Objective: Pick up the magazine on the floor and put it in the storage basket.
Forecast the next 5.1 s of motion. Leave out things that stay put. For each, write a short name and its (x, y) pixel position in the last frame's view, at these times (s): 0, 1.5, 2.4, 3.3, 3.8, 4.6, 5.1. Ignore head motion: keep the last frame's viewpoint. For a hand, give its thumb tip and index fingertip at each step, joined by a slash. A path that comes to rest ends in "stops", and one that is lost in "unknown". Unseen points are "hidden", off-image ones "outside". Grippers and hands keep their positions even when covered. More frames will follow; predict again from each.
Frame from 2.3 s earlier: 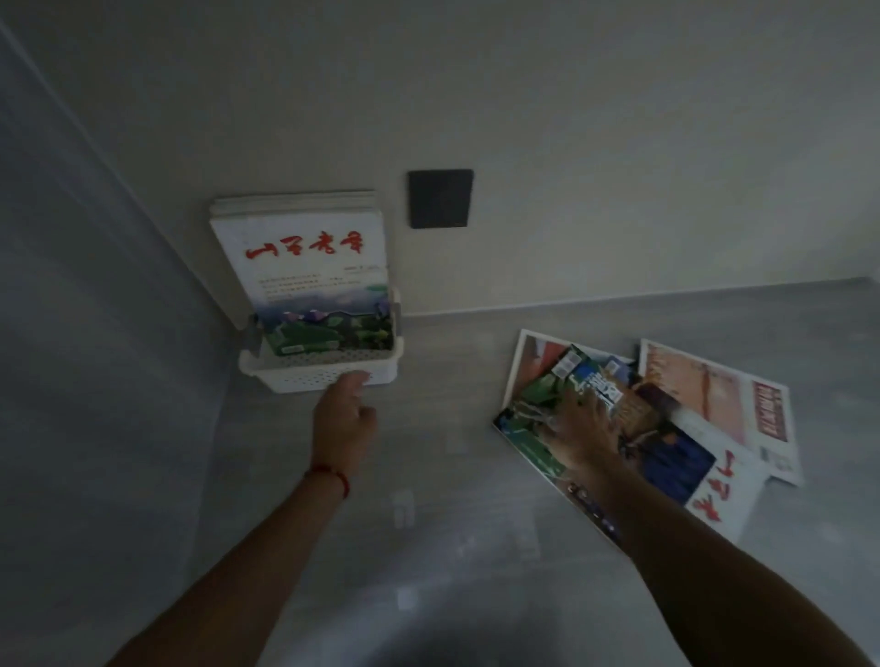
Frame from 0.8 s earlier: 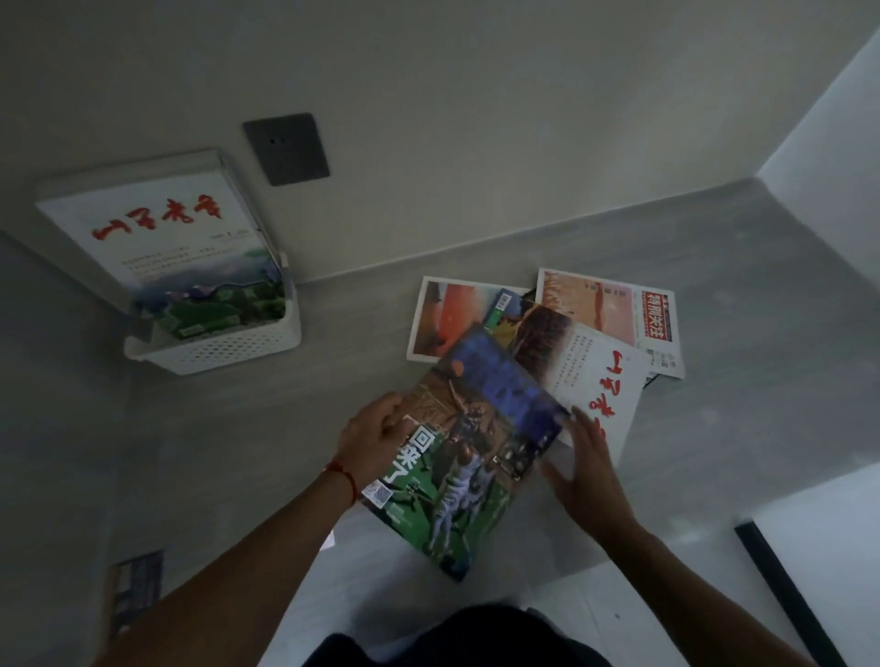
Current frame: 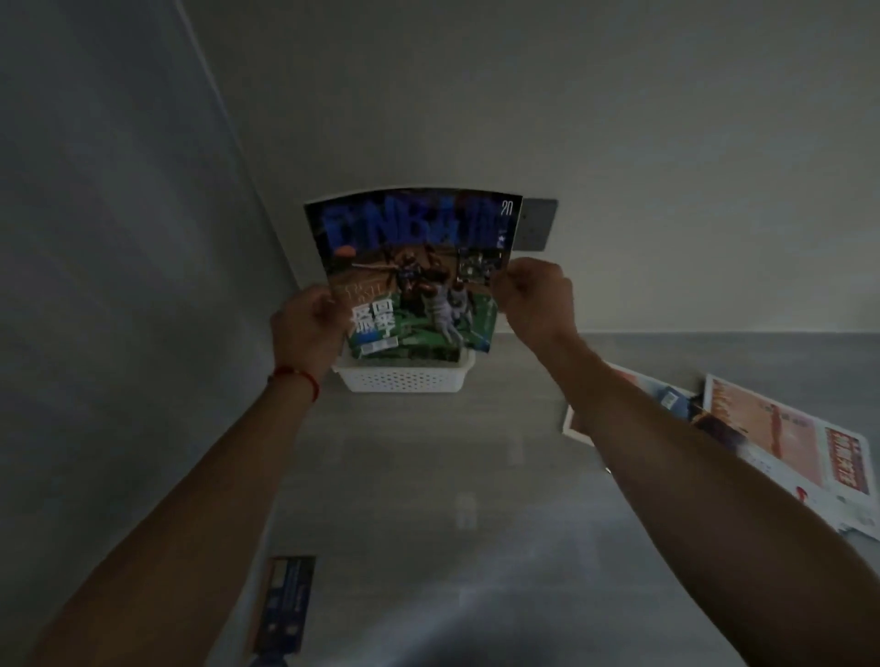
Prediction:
blue and green NBA magazine: (413, 272) (404, 299) stops
white and brown magazine with red calligraphy: (777, 474) (734, 486) (697, 559) (502, 393) (385, 248) (406, 294) (409, 299)
left hand: (342, 305)/(345, 320) (457, 412)/(461, 385) (621, 508)/(605, 473) (421, 377)/(425, 385) (317, 278)/(321, 285) (351, 333)/(364, 318) (389, 301)/(372, 309)
right hand: (500, 276)/(502, 297) (634, 460)/(635, 438) (715, 603)/(683, 574) (567, 401)/(566, 396) (463, 259)/(459, 257) (468, 331)/(468, 311) (593, 420)/(583, 409)

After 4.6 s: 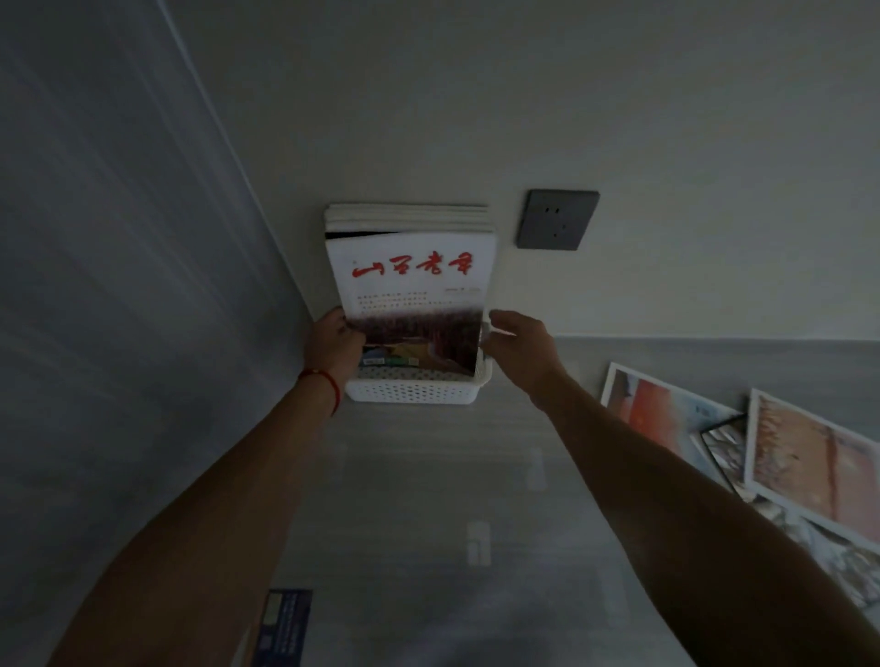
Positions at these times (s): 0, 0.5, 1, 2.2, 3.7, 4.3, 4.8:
white and brown magazine with red calligraphy: (415, 303) (415, 306) (419, 301) (440, 272) stops
magazine with peach landscape cover: (818, 468) (818, 468) (818, 468) (704, 548) (398, 321) (410, 324) (410, 324)
black-bordered magazine with figure in white: (784, 523) (784, 523) (784, 523) (784, 523) (784, 523) (784, 523) outside
left hand: (352, 342)/(368, 325) (396, 307)/(377, 313) (421, 324)/(412, 297) (698, 557)/(686, 502) (337, 328)/(353, 324) (432, 449)/(440, 416) (617, 557)/(633, 522)
right hand: (486, 342)/(486, 318) (627, 449)/(617, 436) (531, 397)/(523, 366) (784, 582)/(789, 559) (473, 321)/(456, 324) (632, 438)/(629, 423) (776, 559)/(761, 508)

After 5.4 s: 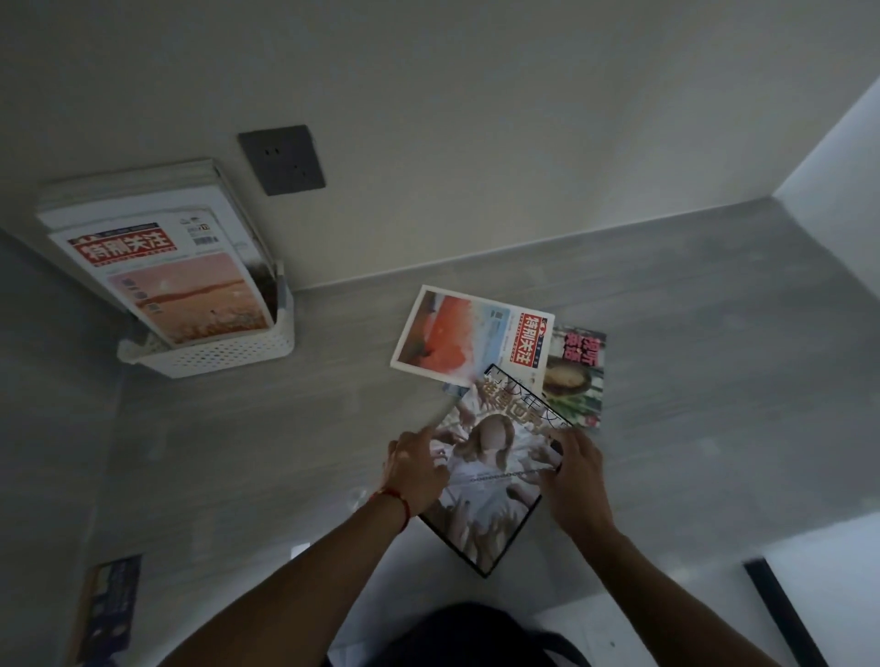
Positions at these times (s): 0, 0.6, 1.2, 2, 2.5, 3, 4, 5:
black-bordered magazine with figure in white: (488, 468) (367, 432) (147, 265) (185, 280) (170, 287) stops
magazine with red and blue landscape cover: (472, 344) (472, 344) (472, 344) (472, 344) (472, 344) (466, 346) (410, 450) (146, 278)
left hand: (442, 465)/(438, 429) (297, 433)/(304, 424) (43, 290)/(60, 301) (133, 324)/(128, 315) (140, 333)/(120, 321) (251, 427)/(263, 394) (350, 446)/(368, 430) (83, 304)/(101, 303)
right hand: (542, 475)/(547, 439) (415, 445)/(412, 435) (200, 253)/(198, 261) (229, 308)/(214, 278) (221, 318)/(232, 263) (441, 399)/(450, 364) (469, 432)/(487, 416) (219, 266)/(213, 277)

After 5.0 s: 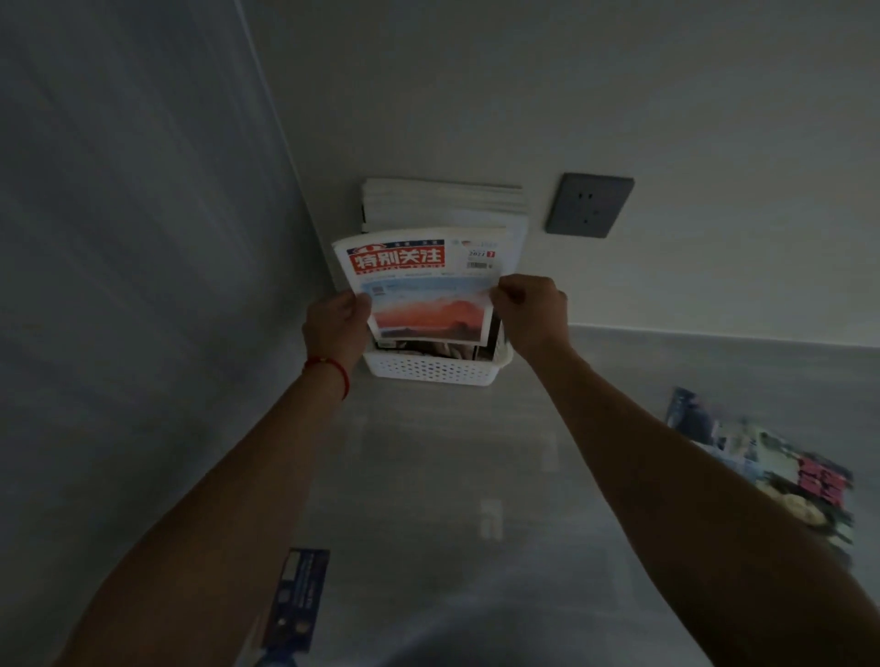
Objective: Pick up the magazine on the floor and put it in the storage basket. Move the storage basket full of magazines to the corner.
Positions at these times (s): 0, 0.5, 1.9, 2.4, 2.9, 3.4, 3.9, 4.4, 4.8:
white plastic storage basket: (433, 367) (433, 367) (433, 367) (433, 367) (433, 367) (433, 367) (433, 367) (431, 365) (445, 391)
magazine with woman and pink title: (763, 468) (763, 468) (718, 586) (653, 591) (508, 392) (427, 301) (433, 294) (431, 297) (445, 314)
left hand: (364, 295)/(371, 296) (389, 318)/(395, 293) (642, 548)/(632, 524) (593, 540)/(606, 528) (431, 363)/(446, 364) (363, 302)/(367, 304) (378, 308)/(368, 290) (397, 322)/(384, 276) (413, 341)/(398, 300)
right hand: (501, 294)/(489, 303) (479, 333)/(477, 303) (732, 579)/(749, 554) (681, 577)/(679, 569) (587, 390)/(570, 389) (507, 300)/(493, 301) (494, 311)/(489, 298) (463, 313)/(498, 292) (477, 334)/(512, 316)

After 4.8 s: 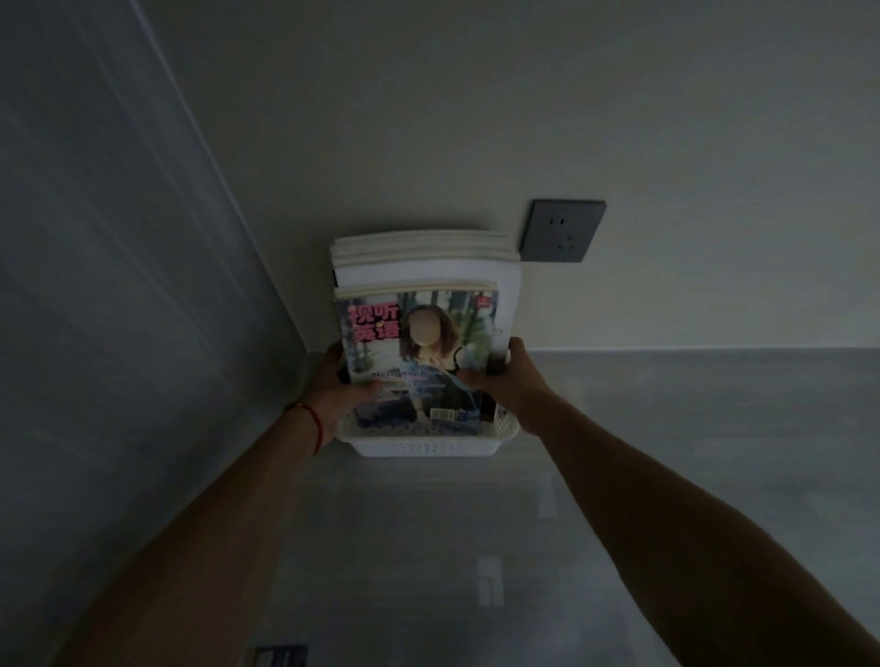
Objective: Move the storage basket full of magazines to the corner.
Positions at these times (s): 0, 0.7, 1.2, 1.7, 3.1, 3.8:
white plastic storage basket: (426, 440) (656, 560) outside outside outside outside
magazine with woman and pink title: (419, 358) (785, 504) outside outside outside outside
left hand: (387, 389)/(368, 344) (735, 526)/(715, 463) outside outside outside outside
right hand: (457, 375)/(492, 350) (847, 554)/(867, 517) outside outside outside outside

